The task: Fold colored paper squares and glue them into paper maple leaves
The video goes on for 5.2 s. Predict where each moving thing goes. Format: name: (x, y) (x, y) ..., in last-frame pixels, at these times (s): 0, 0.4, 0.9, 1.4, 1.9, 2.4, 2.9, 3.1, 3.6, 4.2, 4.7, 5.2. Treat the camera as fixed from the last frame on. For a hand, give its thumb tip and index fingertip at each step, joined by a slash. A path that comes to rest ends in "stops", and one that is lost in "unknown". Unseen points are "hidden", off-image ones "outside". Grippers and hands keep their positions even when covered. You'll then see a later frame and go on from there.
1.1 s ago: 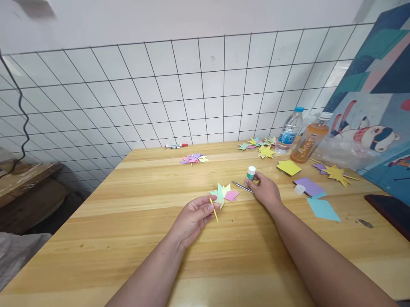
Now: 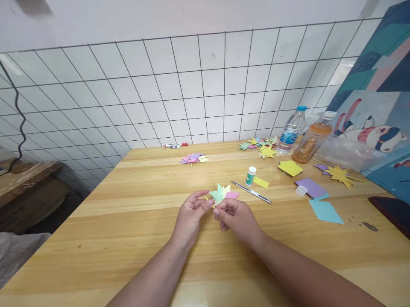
thin rolled yellow paper stem: (211, 205) (211, 205) (215, 202) (215, 201) (211, 203) (212, 204) (215, 203) (213, 202) (219, 211) (219, 207) (219, 207) (214, 204)
left hand: (212, 200)/(209, 192) (213, 201)/(211, 191) (212, 201)/(217, 197) (214, 202)/(217, 201) (212, 200)/(211, 201) (213, 201)/(212, 203) (217, 204)/(218, 204) (215, 202)/(215, 199) (222, 209)/(213, 192) (220, 209)/(218, 202) (220, 210)/(220, 206) (217, 205)/(215, 203)
right hand: (213, 210)/(216, 214) (214, 208)/(213, 217) (217, 206)/(218, 212) (217, 204)/(219, 213) (215, 210)/(217, 214) (214, 209)/(216, 211) (215, 208)/(219, 215) (217, 208)/(218, 209) (220, 207)/(219, 208) (224, 208)/(222, 209) (223, 209)/(223, 211) (249, 185)/(256, 171)

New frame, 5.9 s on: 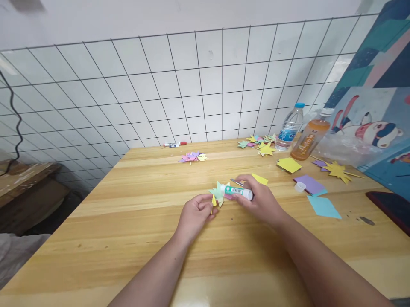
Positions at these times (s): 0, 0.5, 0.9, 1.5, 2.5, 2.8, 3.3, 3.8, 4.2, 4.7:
green and white glue stick: (236, 192) (229, 208) (230, 206) (253, 169) (254, 173) stops
left hand: (217, 203)/(214, 196) (220, 206)/(220, 199) (221, 209)/(222, 201) (216, 204)/(213, 194) (218, 206)/(213, 194) (218, 205)/(212, 193) (216, 203)/(213, 192) (215, 201)/(211, 191) (216, 203)/(211, 189) (207, 194)/(207, 186)
right hand: (237, 192)/(235, 182) (225, 209)/(225, 208) (226, 204)/(226, 203) (253, 171)/(251, 168) (245, 192)/(241, 184) (215, 213)/(217, 216) (216, 208)/(213, 223) (215, 208)/(217, 212) (215, 212)/(213, 214) (218, 205)/(218, 207)

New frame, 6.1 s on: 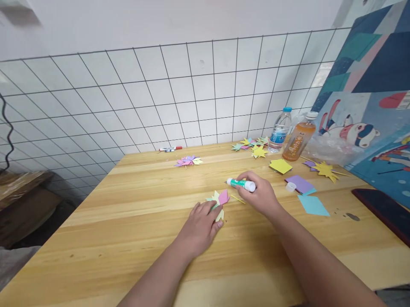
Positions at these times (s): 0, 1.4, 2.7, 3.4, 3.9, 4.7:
green and white glue stick: (241, 184) (235, 192) (229, 192) (227, 194) (237, 185) (228, 195)
left hand: (221, 222)/(225, 207) (212, 216)/(222, 211) (233, 230)/(230, 208) (232, 227)/(230, 206) (228, 225)/(228, 210) (233, 230)/(231, 219)
right hand: (238, 185)/(237, 179) (231, 190)/(233, 192) (227, 186)/(231, 191) (223, 194)/(227, 193) (234, 183)/(236, 185) (224, 196)/(225, 196)

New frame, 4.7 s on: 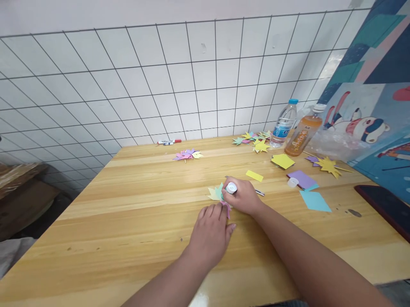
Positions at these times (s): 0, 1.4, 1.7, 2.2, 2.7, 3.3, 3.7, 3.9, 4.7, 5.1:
green and white glue stick: (229, 190) (242, 180) (234, 185) (229, 191) (235, 184) (231, 190) (238, 182) (251, 165) (251, 170) (249, 168)
green, yellow and pink paper maple leaf: (220, 195) (223, 197) (227, 202) (227, 206) (228, 202) (228, 208) (229, 206) (223, 205) (219, 199) (217, 198)
left hand: (233, 224)/(231, 214) (222, 216)/(225, 207) (227, 220)/(228, 211) (231, 224)/(230, 206) (228, 222)/(230, 210) (234, 227)/(234, 208) (232, 222)/(230, 214) (211, 208)/(219, 206) (216, 208)/(216, 200) (214, 206)/(215, 200)
right hand: (225, 191)/(225, 191) (244, 170)/(243, 175) (233, 182)/(233, 182) (225, 192)/(227, 192) (232, 184)/(234, 184) (227, 191)/(229, 192) (235, 179)/(237, 181) (250, 167)/(252, 166) (248, 174)/(254, 163) (242, 191)/(238, 187)

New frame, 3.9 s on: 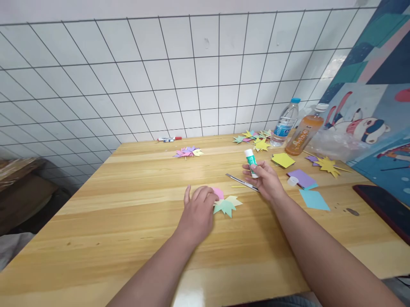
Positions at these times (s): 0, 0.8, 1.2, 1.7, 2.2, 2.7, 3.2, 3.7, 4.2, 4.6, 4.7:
thin rolled yellow paper stem: (240, 188) (240, 188) (232, 192) (225, 195) (224, 196) (224, 200) (222, 204) (219, 210) stops
green, yellow and pink paper maple leaf: (224, 202) (219, 196) (216, 196) (217, 195) (217, 195) (216, 198) (213, 201) stops
small yellow paper rectangle: (256, 174) (256, 174) (256, 174) (256, 174) (256, 174) (256, 174) (257, 173) (219, 193) (215, 196) (214, 199) (214, 200)
left hand: (211, 205)/(220, 203) (216, 205)/(216, 198) (214, 203)/(215, 198) (216, 202)/(218, 197) (217, 202)/(222, 195) (214, 199)/(219, 200) (213, 201)/(208, 199) (201, 189)/(206, 187) (205, 192)/(206, 197) (205, 196)/(205, 200) (206, 196)/(205, 200)
right hand: (251, 165)/(253, 164) (249, 173)/(255, 161) (243, 189)/(238, 185) (232, 195)/(230, 199) (228, 194)/(229, 199) (261, 168)/(260, 174) (260, 173)/(263, 173) (230, 189)/(226, 183) (222, 193)/(220, 189) (219, 196)/(218, 197) (219, 195)/(219, 197)

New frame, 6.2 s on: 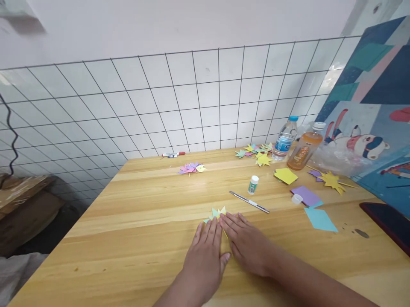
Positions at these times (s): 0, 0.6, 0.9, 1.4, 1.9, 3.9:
thin rolled yellow paper stem: (224, 231) (224, 231) (225, 235) (221, 218) (211, 205) (197, 167)
green, yellow and pink paper maple leaf: (217, 217) (217, 217) (219, 226) (218, 206) (211, 194) (196, 161)
left hand: (230, 251)/(223, 224) (227, 245)/(224, 224) (206, 231)/(212, 217) (186, 217)/(190, 215) (214, 212)/(216, 214) (196, 202)/(199, 205)
right hand: (229, 242)/(218, 221) (232, 234)/(220, 217) (226, 242)/(226, 236) (222, 220)/(226, 229) unknown

